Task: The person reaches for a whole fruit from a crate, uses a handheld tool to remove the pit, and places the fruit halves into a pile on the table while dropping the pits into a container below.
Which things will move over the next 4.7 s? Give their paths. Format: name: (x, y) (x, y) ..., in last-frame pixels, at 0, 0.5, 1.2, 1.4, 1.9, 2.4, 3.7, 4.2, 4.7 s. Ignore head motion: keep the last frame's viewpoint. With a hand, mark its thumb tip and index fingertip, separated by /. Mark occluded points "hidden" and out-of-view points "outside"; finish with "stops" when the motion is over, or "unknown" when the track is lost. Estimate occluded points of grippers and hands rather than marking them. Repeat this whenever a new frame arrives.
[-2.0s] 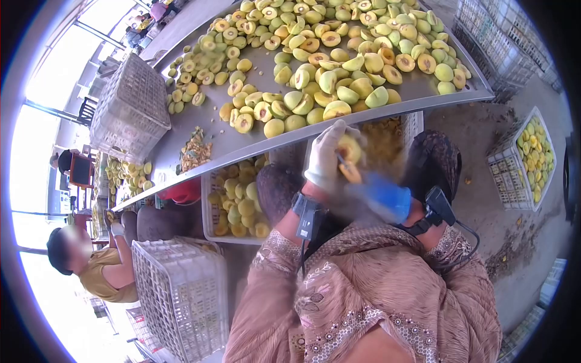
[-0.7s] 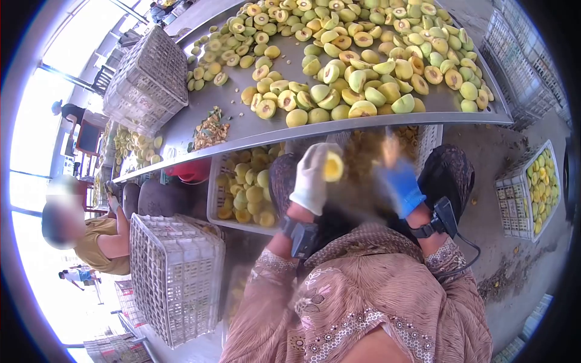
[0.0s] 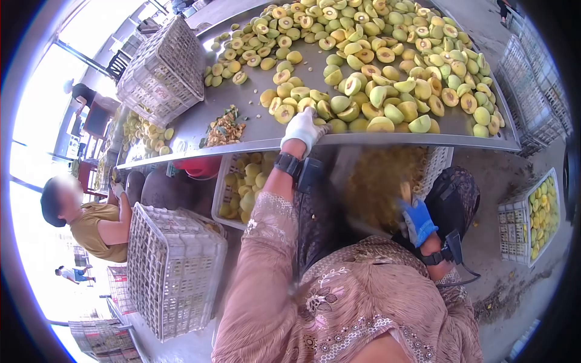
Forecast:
pitting tool with wooden handle: (406, 192) (335, 196) (379, 185) (378, 188) (377, 192) (377, 199) (394, 198) (399, 201) (394, 182)
yellow-green peach half: (318, 124) (323, 120) (344, 147) (349, 160) (363, 174) (370, 181) hidden hidden hidden
left hand: (330, 128)/(312, 115) (301, 109)/(320, 109) (315, 134)/(346, 137) (322, 142)/(357, 146) (346, 157)/(363, 155) (351, 161)/(369, 166) (285, 142)/(263, 135) (352, 127)/(331, 115) (315, 106)/(339, 108)
right hand: (398, 203)/(400, 201) (320, 225)/(325, 194) (370, 200)/(372, 199) (375, 203)/(372, 204) (372, 208)/(372, 209) (372, 215)/(381, 209) (393, 209)/(388, 217) (398, 210)/(394, 216) (389, 196)/(389, 200)

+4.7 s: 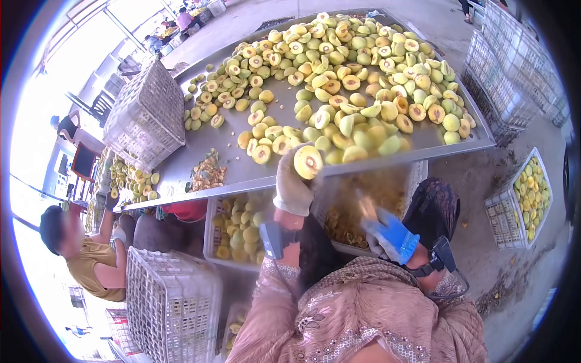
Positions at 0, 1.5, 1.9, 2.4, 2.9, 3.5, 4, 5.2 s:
pitting tool with wooden handle: (367, 207) (359, 222) (357, 222) (346, 234) (392, 206) (386, 210) (338, 207) (349, 229)
yellow-green peach half: (308, 162) (344, 210) (353, 203) (365, 201) (275, 209) hidden hidden hidden
yellow-green peach half: (261, 154) (261, 154) (261, 154) (261, 154) (261, 154) (255, 145) (298, 184) (345, 210)
left hand: (285, 148)/(308, 146) (332, 194)/(349, 187) (347, 187)/(356, 192) (345, 181)/(367, 187) (273, 194)/(269, 189) (271, 154)/(258, 148) (283, 172)/(298, 166) (338, 191)/(350, 201)
right hand: (364, 221)/(365, 223) (353, 237)/(351, 219) (350, 236)/(350, 241) (358, 235)/(352, 249) (393, 212)/(390, 224) (383, 219)/(383, 226) (338, 223)/(337, 224) (348, 241)/(349, 248)

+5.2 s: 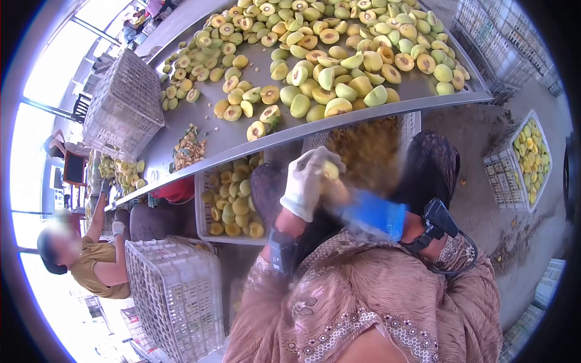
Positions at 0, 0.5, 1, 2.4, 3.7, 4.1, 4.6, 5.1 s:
pitting tool with wooden handle: (336, 191) (345, 191) (348, 187) (371, 171) (329, 179) (356, 156) (355, 174) (359, 138)
yellow-green peach half: (330, 170) (339, 175) (345, 170) hidden hidden hidden hidden hidden
yellow-green peach half: (257, 132) (257, 132) (257, 132) (263, 119) (322, 161) (304, 158) hidden hidden
yellow-green peach half: (270, 114) (270, 114) (270, 114) (270, 114) (270, 114) (270, 114) (270, 114) (283, 123)
left hand: (319, 148)/(334, 159) (339, 152)/(346, 166) (341, 148)/(352, 160) (269, 119)/(260, 111) (303, 143)/(325, 144) (284, 140)/(305, 140) (267, 119)/(244, 103) (289, 115)/(287, 109)
right hand: (336, 205)/(339, 212) (347, 206)/(352, 215) (354, 200)/(355, 212) (366, 180)/(370, 188) (327, 199)/(330, 204) (368, 167)/(362, 182) (354, 184)/(357, 191) (345, 159)/(349, 155)

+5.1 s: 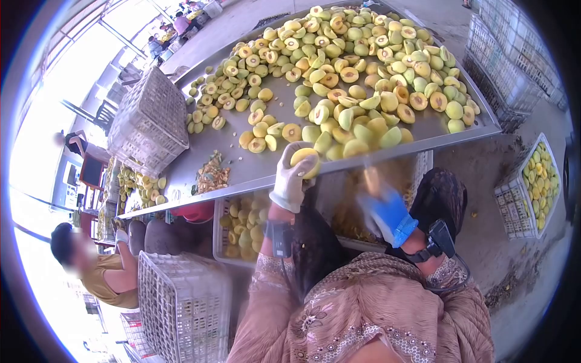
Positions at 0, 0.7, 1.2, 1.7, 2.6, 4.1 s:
pitting tool with wooden handle: (372, 180) (377, 198) (356, 215) (358, 219) (363, 218) (387, 206)
yellow-green peach half: (305, 162) (330, 194) (343, 197) (346, 205) (355, 198) hidden
left hand: (311, 156)/(310, 149) (314, 182)/(326, 173) (326, 189)/(339, 182) (338, 184)/(359, 189) (347, 183)/(360, 189) (360, 147)/(353, 134)
right hand: (359, 198)/(363, 195) (369, 217)/(371, 211) (348, 230)/(354, 219) (351, 236)/(354, 223) (363, 238)/(359, 239) (384, 215)/(386, 223)

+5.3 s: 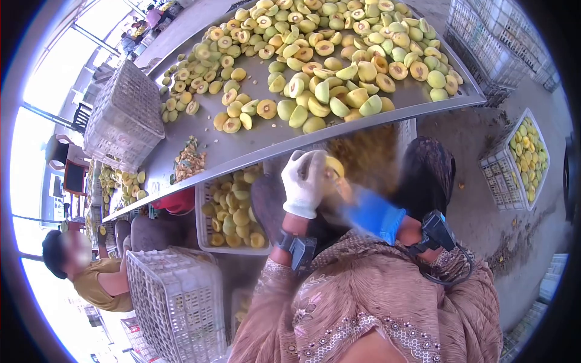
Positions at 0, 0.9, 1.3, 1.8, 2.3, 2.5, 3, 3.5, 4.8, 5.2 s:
pitting tool with wooden handle: (343, 189) (346, 194) (351, 192) (350, 198) (363, 181) (368, 180) (353, 174) (332, 184) (334, 194) (340, 196)
large yellow peach half: (333, 169) (346, 174) (350, 170) (304, 167) hidden hidden hidden hidden hidden hidden
yellow-green peach half: (298, 116) (298, 116) (298, 116) (298, 116) (298, 116) (300, 112) (282, 140) (300, 169) (323, 178) (332, 177)
left hand: (318, 155)/(320, 155) (335, 155)/(345, 159) (338, 151)/(347, 155) (279, 155)/(292, 153) (264, 134)/(242, 118) (306, 119)/(293, 107) (258, 129)/(281, 122) (272, 146)/(308, 151) (316, 168)/(322, 159) (314, 158)/(327, 156)
right hand: (337, 207)/(342, 197) (345, 210)/(349, 216) (355, 210)/(355, 216) (350, 211)/(353, 199) (357, 195)/(361, 197) (361, 193)/(364, 194) (347, 191)/(350, 189) (332, 203)/(341, 190) (329, 212)/(328, 210) (343, 210)/(341, 214)

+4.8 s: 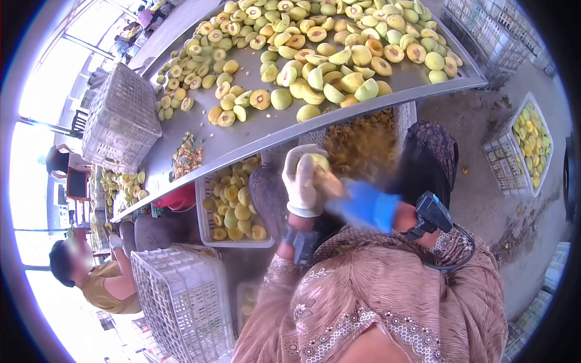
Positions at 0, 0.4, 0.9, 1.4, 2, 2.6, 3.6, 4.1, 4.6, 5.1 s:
pitting tool with wooden handle: (331, 183) (337, 185) (354, 175) (367, 170) (354, 162) (325, 167) (327, 199) (328, 203) (352, 175) (376, 171)
yellow-green peach half: (318, 167) (327, 166) (282, 173) hidden hidden hidden hidden hidden hidden hidden
yellow-green peach half: (309, 113) (309, 113) (309, 113) (308, 112) (278, 121) (304, 154) (320, 181) (327, 179) (256, 180) hidden
left hand: (310, 157)/(317, 148) (308, 147)/(322, 144) (265, 155)/(276, 154) (317, 116)/(295, 106) (253, 112)/(275, 104) (276, 143)/(299, 135) (304, 164)/(322, 169) (311, 161)/(332, 165) (236, 167)/(248, 164) (299, 115)/(279, 110)
right hand: (327, 202)/(326, 200) (340, 200)/(339, 204) (358, 192)/(362, 196) (364, 182)/(370, 191) (352, 183)/(355, 184) (319, 190)/(324, 188) (328, 220)/(332, 218) (336, 220)/(340, 228) (350, 191)/(356, 195) (372, 185)/(375, 189)

